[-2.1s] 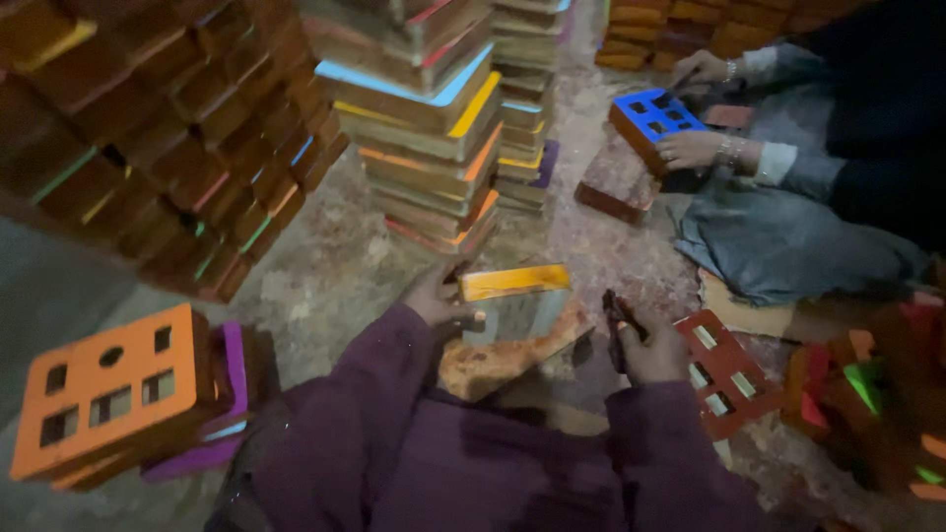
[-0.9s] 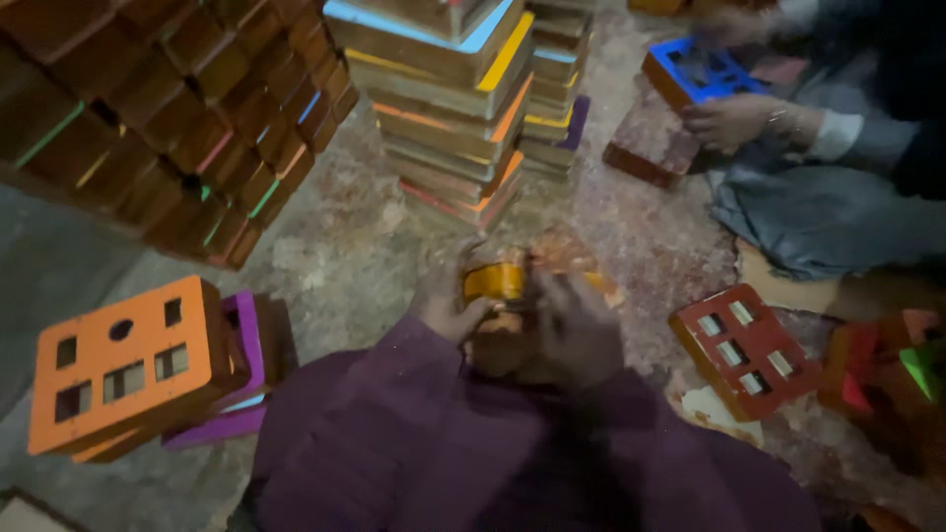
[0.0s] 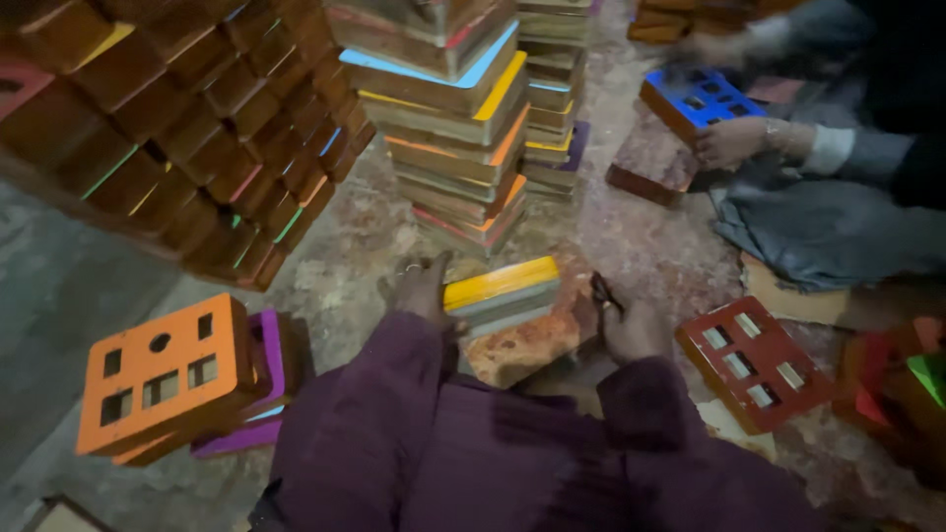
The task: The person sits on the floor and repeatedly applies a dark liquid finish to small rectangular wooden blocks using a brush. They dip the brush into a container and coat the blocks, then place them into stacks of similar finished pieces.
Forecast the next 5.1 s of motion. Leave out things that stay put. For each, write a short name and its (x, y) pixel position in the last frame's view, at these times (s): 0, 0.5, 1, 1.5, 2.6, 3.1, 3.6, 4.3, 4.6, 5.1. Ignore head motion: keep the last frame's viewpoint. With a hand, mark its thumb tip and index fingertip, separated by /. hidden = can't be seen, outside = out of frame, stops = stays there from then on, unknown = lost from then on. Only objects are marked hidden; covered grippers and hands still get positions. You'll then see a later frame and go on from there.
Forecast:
wooden box with light blue face and round hole: (501, 294) (539, 280) (565, 295) (570, 298) (523, 278) (544, 302) (557, 297) (524, 298) (513, 298) (501, 294)
dark stain-soaked rag applicator: (603, 293) (616, 278) (639, 288) (651, 301) (589, 277) (554, 307) (636, 300) (538, 287) (581, 283) (578, 285)
left hand: (463, 323)/(449, 250) (524, 288)/(514, 254) (526, 318)/(523, 276) (522, 318)/(522, 274) (538, 279)/(555, 219) (502, 306)/(503, 255) (505, 307)/(491, 258) (465, 298)/(460, 248) (460, 318)/(460, 249) (540, 302)/(564, 231)
right hand: (608, 304)/(607, 280) (623, 292)/(621, 267) (637, 310)/(630, 264) (645, 312)/(640, 279) (599, 298)/(593, 268) (540, 359)/(547, 306) (627, 317)/(632, 274) (546, 314)/(541, 280) (579, 295)/(579, 272) (571, 289)/(571, 274)

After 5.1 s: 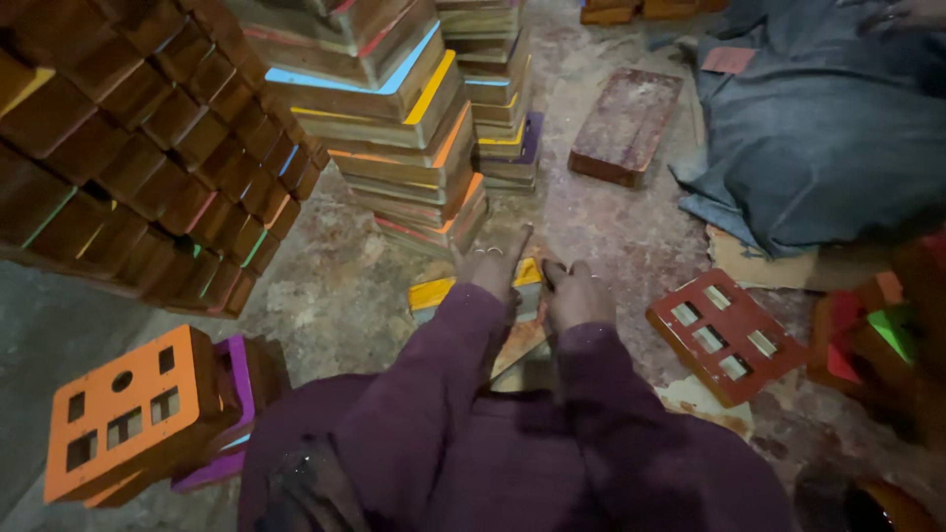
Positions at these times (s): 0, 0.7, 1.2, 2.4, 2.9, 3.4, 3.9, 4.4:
wooden box with light blue face and round hole: (473, 293) (495, 284) (521, 280) (753, 315) stops
wooden box with light blue face and five square holes: hidden hidden hidden outside outside (391, 46) (562, 263) (514, 282)
dark stain-soaked rag applicator: (551, 275) (561, 271) (605, 216) (614, 245) (615, 250) (679, 248) (798, 381) (916, 514)
left hand: (515, 297)/(531, 223) (467, 306)/(434, 252) (561, 312)/(569, 278) (370, 83)/outside outside (392, 147)/(398, 101) (530, 294)/(504, 243) (486, 325)/(469, 273)
right hand: (545, 280)/(544, 265) (552, 287)/(555, 260) (605, 267)/(617, 210) (619, 261)/(624, 222) (623, 261)/(628, 224) (686, 264)/(702, 225) (933, 329)/outside (902, 504)/(930, 490)

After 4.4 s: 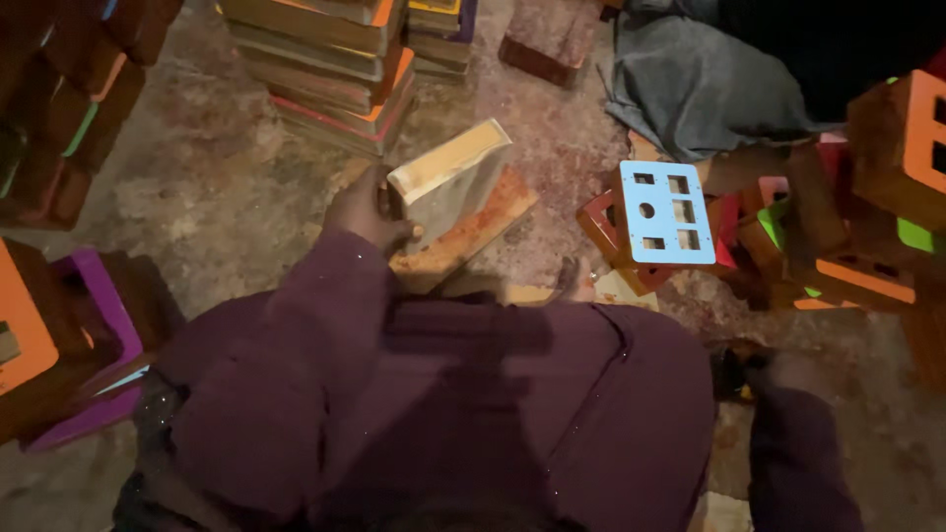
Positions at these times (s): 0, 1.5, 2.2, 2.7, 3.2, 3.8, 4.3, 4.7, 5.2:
wooden box with light blue face and five square holes: (448, 185) (466, 177) (438, 180) (438, 180) (438, 180) (438, 180) (438, 179) (494, 203) (500, 191)
dark stain-soaked rag applicator: (739, 364) hidden (771, 373) (768, 370) (773, 385) (762, 385) (796, 366) (692, 199) (523, 184)
left hand: (413, 233)/(391, 175) (418, 169)/(402, 127) (369, 171)/(330, 125) (336, 147)/(319, 125) (362, 161)/(315, 122) (371, 164)/(308, 113) (409, 212)/(385, 169) (458, 218)/(444, 183) (471, 213)/(454, 175)
right hand: (733, 358)/(749, 346) (811, 296)/(828, 281) (764, 368)/(780, 355) (773, 369)/(795, 360) (771, 387)/(782, 367) (756, 382)/(768, 362) (796, 369)/(816, 360) (693, 226)/(711, 209) (539, 218)/(530, 176)

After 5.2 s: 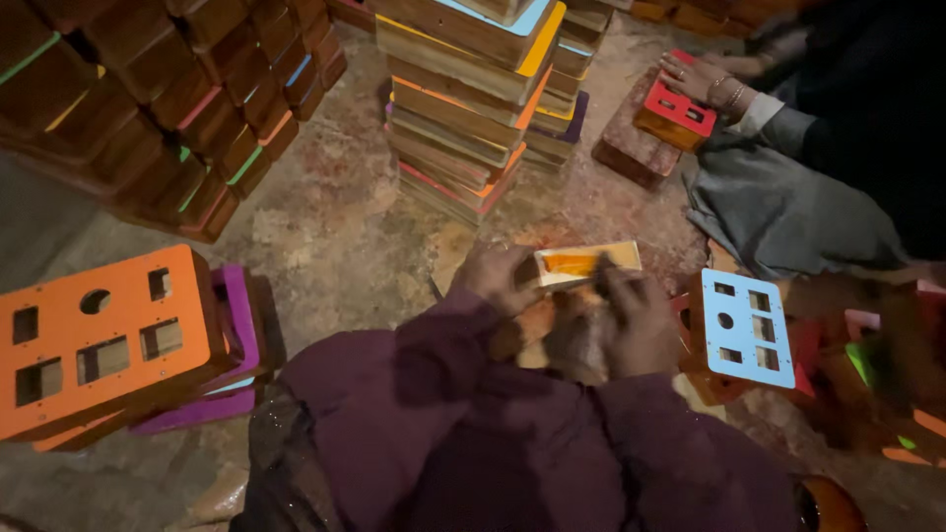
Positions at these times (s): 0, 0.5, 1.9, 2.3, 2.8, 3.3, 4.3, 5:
wooden box with light blue face and five square holes: (585, 276) (585, 280) (568, 282) (533, 255) (560, 243) (557, 267) (547, 263) (509, 261)
dark stain-soaked rag applicator: (603, 272) (592, 277) (620, 267) (624, 279) (613, 267) (556, 256) (517, 252) (557, 272)
left hand: (547, 289)/(537, 252) (540, 297)/(534, 255) (515, 299)/(507, 257) (488, 276)/(476, 231) (541, 247)/(577, 165) (493, 280)/(475, 199) (479, 282)/(484, 204) (512, 284)/(511, 206)
right hand: (613, 307)/(612, 266) (597, 311)/(592, 272) (625, 288)/(625, 259) (633, 283)/(633, 262) (621, 275)/(623, 252) (552, 286)/(553, 253) (533, 272)/(532, 243) (567, 268)/(558, 251)

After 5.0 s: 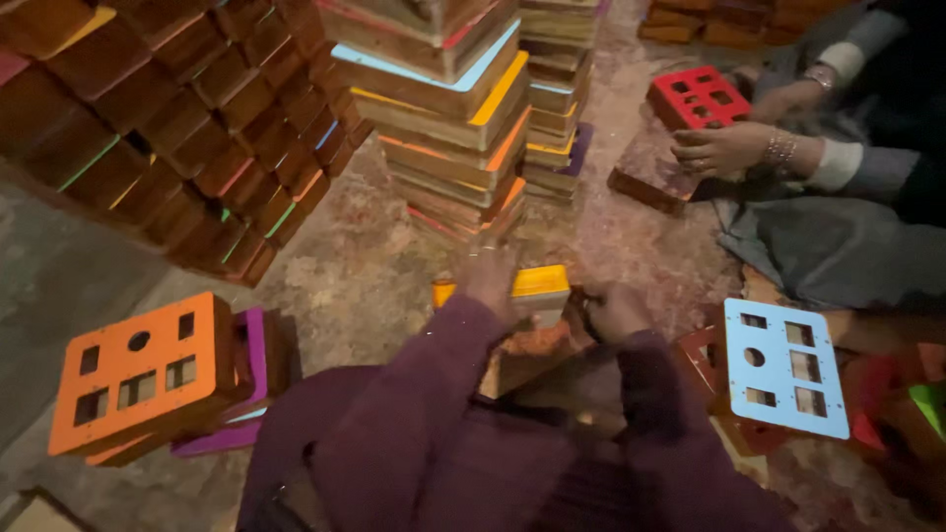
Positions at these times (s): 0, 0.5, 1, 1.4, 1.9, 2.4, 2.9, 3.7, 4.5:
wooden box with light blue face and five square holes: (510, 296) (551, 275) (558, 297) (559, 297) (543, 288) (515, 276) (556, 303) (553, 298) (548, 296)
dark stain-soaked rag applicator: (582, 304) (607, 272) (629, 285) (635, 293) (611, 283) (614, 288) (541, 283) (636, 297) (619, 281)
left hand: (529, 319)/(522, 241) (537, 289)/(523, 246) (528, 321)/(521, 276) (526, 322)/(517, 276) (507, 316)/(494, 274) (507, 283)/(490, 208) (540, 316)/(533, 232) (520, 315)/(481, 235) (500, 310)/(486, 263)
right hand: (593, 300)/(583, 282) (614, 292)/(605, 265) (620, 306)/(614, 266) (639, 306)/(632, 271) (611, 312)/(608, 282) (622, 296)/(617, 277) (562, 312)/(545, 279) (623, 312)/(635, 286) (627, 302)/(616, 273)

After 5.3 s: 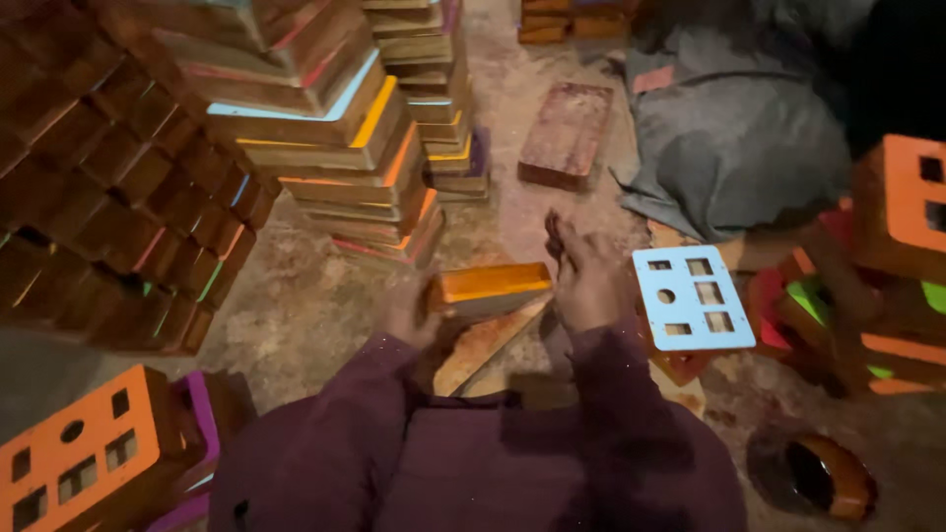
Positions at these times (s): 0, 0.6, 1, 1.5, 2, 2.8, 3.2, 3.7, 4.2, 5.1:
wooden box with light blue face and five square holes: (492, 290) (692, 279) (691, 289) stops
wooden box with dark green face: hidden hidden hidden outside outside (486, 293) (475, 306) (500, 311) (515, 306) (518, 297)
dark stain-soaked rag applicator: (556, 236) (561, 202) (562, 204) (568, 239) (566, 239) (597, 242) (609, 238) (507, 281) (500, 290) (573, 271)
left hand: (442, 310)/(435, 278) (632, 345)/(640, 314) (590, 309)/(600, 292) (305, 71)/outside (251, 27)/outside (495, 293)/(486, 263) (442, 350)/(405, 302) (497, 334)/(478, 300) (492, 338)/(480, 303) (482, 338)/(467, 303)
right hand: (568, 253)/(557, 223) (566, 262)/(572, 201) (569, 246)/(572, 201) (575, 253)/(571, 226) (576, 253)/(570, 229) (605, 251)/(603, 228) (613, 240)/(614, 224) (519, 304)/(517, 280) (524, 319)/(506, 292) (578, 288)/(563, 253)

